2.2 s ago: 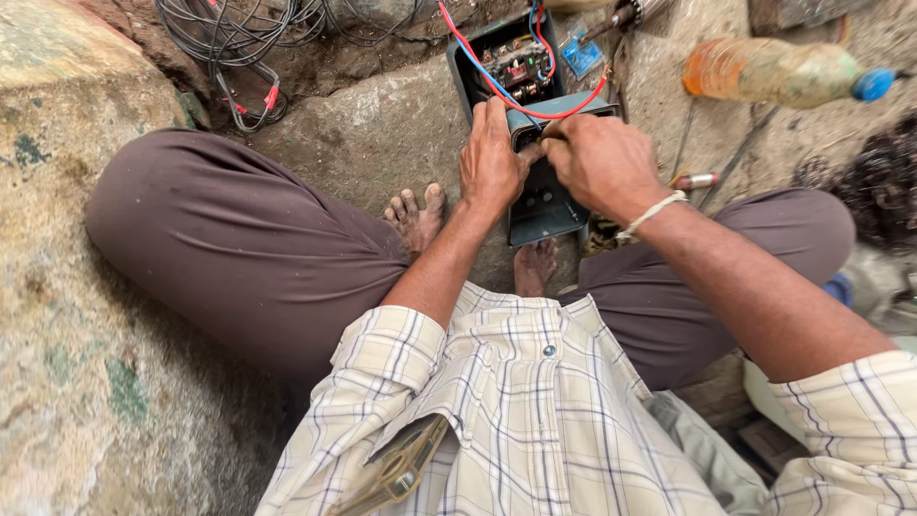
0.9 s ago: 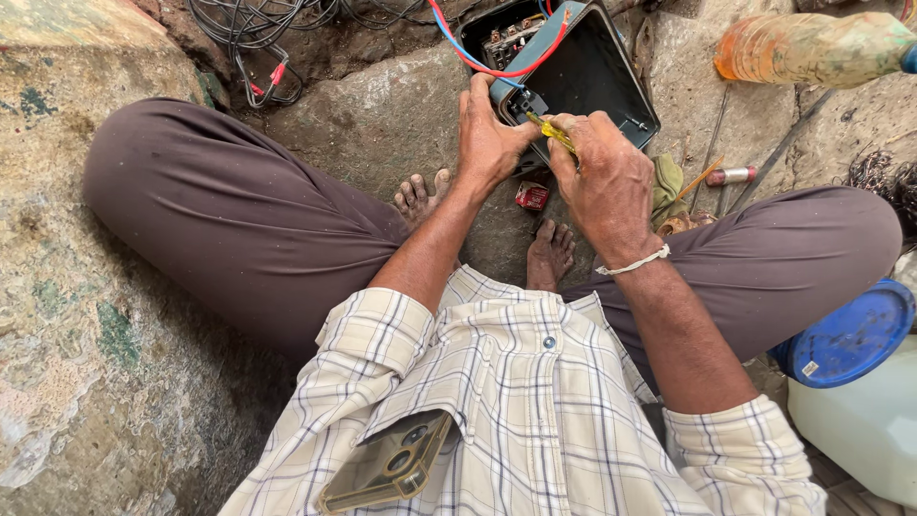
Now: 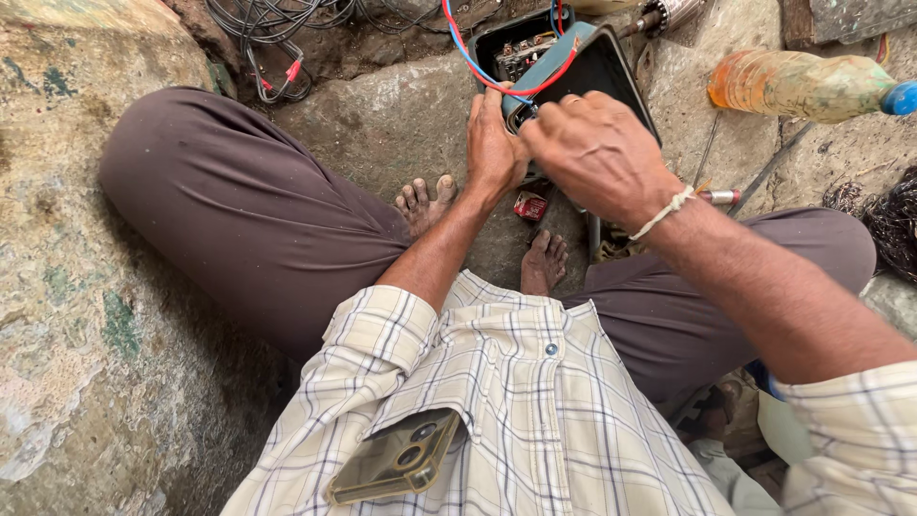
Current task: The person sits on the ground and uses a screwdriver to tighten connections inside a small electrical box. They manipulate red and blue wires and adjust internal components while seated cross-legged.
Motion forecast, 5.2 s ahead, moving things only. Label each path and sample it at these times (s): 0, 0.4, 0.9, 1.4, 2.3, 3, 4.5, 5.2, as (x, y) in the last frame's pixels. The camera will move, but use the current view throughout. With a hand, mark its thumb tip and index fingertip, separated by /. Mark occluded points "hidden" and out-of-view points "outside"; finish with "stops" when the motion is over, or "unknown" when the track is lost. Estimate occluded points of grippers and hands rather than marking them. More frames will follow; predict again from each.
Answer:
blue-grey metal electrical box cover: (580, 89) (572, 97) (572, 93) (570, 94) (575, 89) (570, 89) (566, 96) (567, 136)
yellow-handled screwdriver: (549, 132) (541, 125) (542, 129) (551, 124) (551, 130) (549, 132) (550, 133) (634, 100)
left hand: (528, 123)/(507, 81) (549, 123)/(510, 86) (549, 121)/(508, 88) (553, 129)/(507, 84) (547, 130)/(506, 87) (543, 130)/(506, 87) (543, 135)/(503, 86) (545, 139)/(505, 94)
right hand: (554, 145)/(556, 141) (538, 132)/(564, 121) (537, 147)/(545, 119) (551, 136)/(577, 127) (546, 147)/(549, 116) (539, 152)/(550, 112) (546, 145)/(549, 123) (609, 80)/(609, 82)

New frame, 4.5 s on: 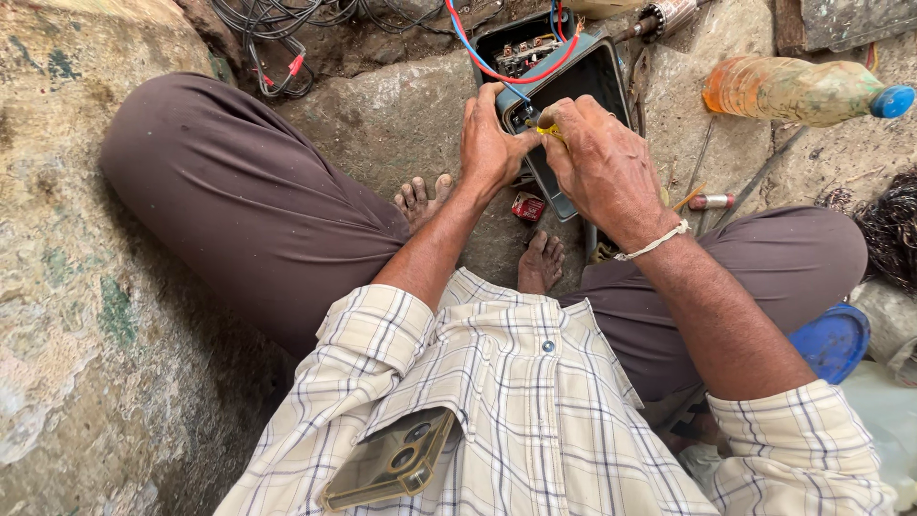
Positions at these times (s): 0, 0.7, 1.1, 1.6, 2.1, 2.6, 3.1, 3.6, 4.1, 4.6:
blue-grey metal electrical box cover: (565, 97) (567, 137) stops
yellow-handled screwdriver: (549, 130) (631, 100) (632, 116) (624, 103) (620, 91) (606, 123) (615, 87) (617, 92) (636, 93) (632, 97)
red wire: (516, 82) (516, 82) (516, 82) (576, 57) (554, 79) (572, 72) (463, 12) (573, 65) (576, 71) (581, 81)
left hand: (541, 136)/(502, 87) (543, 140)/(504, 95) (544, 144)/(479, 97) (579, 74)/(573, 48) (574, 91)/(571, 77) (572, 85)/(569, 69) (577, 83)/(579, 59) (573, 77)/(568, 60) (573, 87)/(569, 70) (573, 95)/(571, 80)
right hand: (545, 143)/(548, 121) (608, 79)/(607, 82) (604, 99)/(610, 98) (596, 84)/(599, 76) (583, 65)/(588, 68) (592, 77)/(586, 58) (580, 67)/(573, 63) (581, 75)/(580, 66) (612, 56)/(602, 53) (598, 73)/(592, 67)

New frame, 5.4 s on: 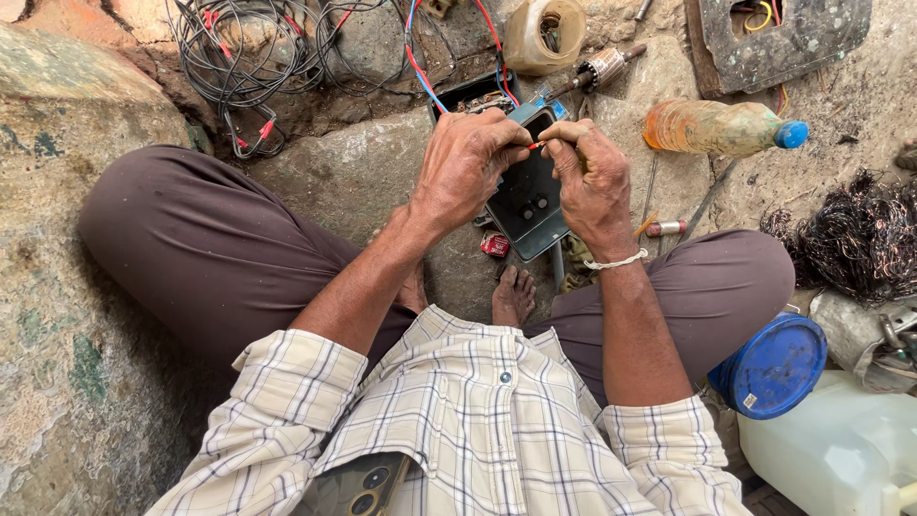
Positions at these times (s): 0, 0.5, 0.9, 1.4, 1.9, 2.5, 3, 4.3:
yellow-handled screwdriver: (582, 161) (583, 166) (572, 167) (571, 167) (580, 175) (566, 175) (575, 158) (554, 168)
left hand: (530, 158)/(525, 142) (528, 157)/(525, 142) (524, 161)/(522, 150) (524, 159)/(524, 143) (525, 152)/(521, 141) (528, 157)/(524, 147) (533, 142)/(528, 137) (520, 153)/(507, 149)
right hand: (550, 143)/(543, 136) (548, 152)/(548, 135) (541, 151)/(549, 149) (539, 151)/(540, 152) (552, 147)/(550, 129) (543, 144)/(535, 143) (546, 130)/(543, 135) (526, 145)/(524, 152)

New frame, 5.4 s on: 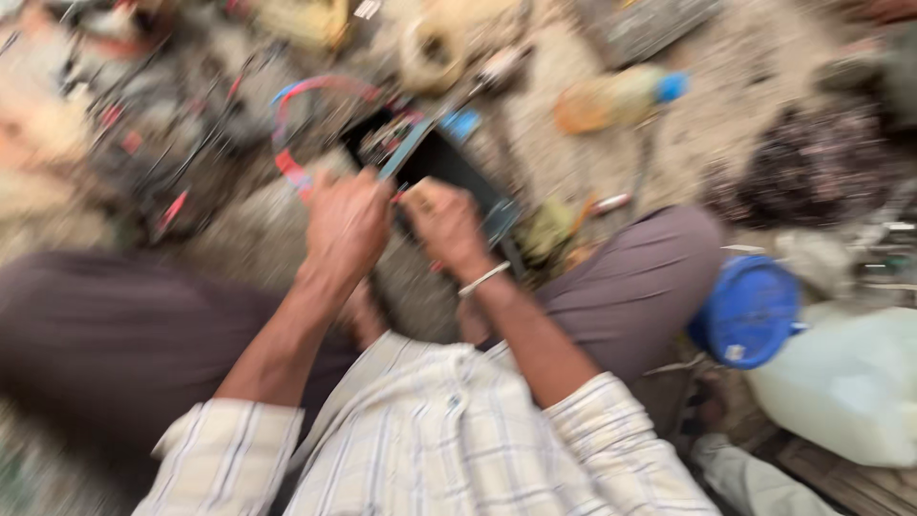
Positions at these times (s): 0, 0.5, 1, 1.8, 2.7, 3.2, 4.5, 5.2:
blue-grey metal electrical box cover: (447, 179) (444, 206) (395, 233) (411, 234) (396, 255) (396, 255) (378, 255) (405, 231)
red wire: (291, 165) (289, 157) (297, 205) (365, 200) (384, 210) (371, 200) (376, 203) (358, 214)
left hand: (384, 206)/(380, 208) (382, 212)/(380, 211) (369, 211)/(368, 188) (407, 241)/(359, 209) (366, 204)/(363, 194) (393, 218)/(387, 211) (375, 242)/(340, 215) (399, 243)/(353, 205)
right hand: (406, 202)/(412, 204) (394, 204)/(407, 195) (375, 231)/(373, 220) (381, 215)/(377, 207) (390, 225)/(389, 216) (390, 231)/(394, 223) (380, 220)/(390, 215) (380, 219)/(381, 212)

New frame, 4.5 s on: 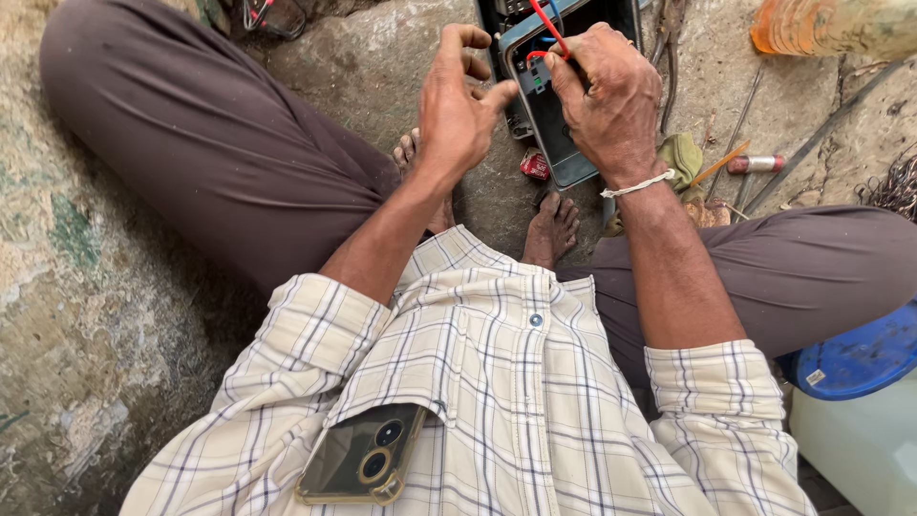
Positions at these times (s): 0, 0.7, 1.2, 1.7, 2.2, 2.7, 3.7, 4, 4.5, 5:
blue-grey metal electrical box cover: (566, 89) (569, 84) (569, 84) (567, 82) (564, 84) (547, 98) hidden hidden outside outside
yellow-handled screwdriver: hidden hidden hidden hidden hidden hidden hidden outside (805, 24) (781, 55)
red wire: (553, 32) (516, 42) (516, 42) (511, 47) (501, 46) (497, 46) outside outside outside outside
left hand: (516, 89)/(491, 38) (531, 103)/(499, 36) (531, 103)/(500, 38) (530, 102)/(497, 36) (518, 97)/(490, 33) (508, 100)/(494, 43) outside outside outside outside
right hand: (548, 57)/(561, 54) (538, 60)/(545, 50) (541, 63)/(544, 50) (541, 70)/(549, 55) (537, 67)/(543, 54) (534, 66)/(535, 50) outside outside outside outside

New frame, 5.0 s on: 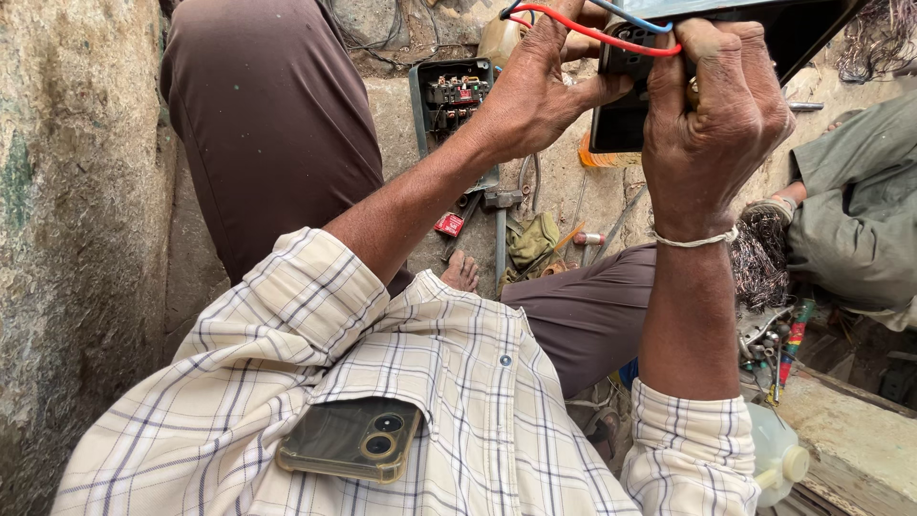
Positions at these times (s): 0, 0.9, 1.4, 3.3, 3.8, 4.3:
blue-grey metal electrical box cover: (716, 50) (627, 104) (630, 107) (636, 110) (636, 104) (641, 85)
red wire: (602, 37) (663, 46) (649, 48) hidden hidden hidden
left hand: (623, 86)/outside (623, 86)/(617, 32) (624, 88)/(616, 27) (588, 94)/(583, 92) unknown
right hand: (669, 53)/(676, 40) (681, 70)/(674, 55) (677, 66)/(674, 43) (699, 86)/(699, 93) (694, 97)/(697, 91) (700, 27)/(718, 81)

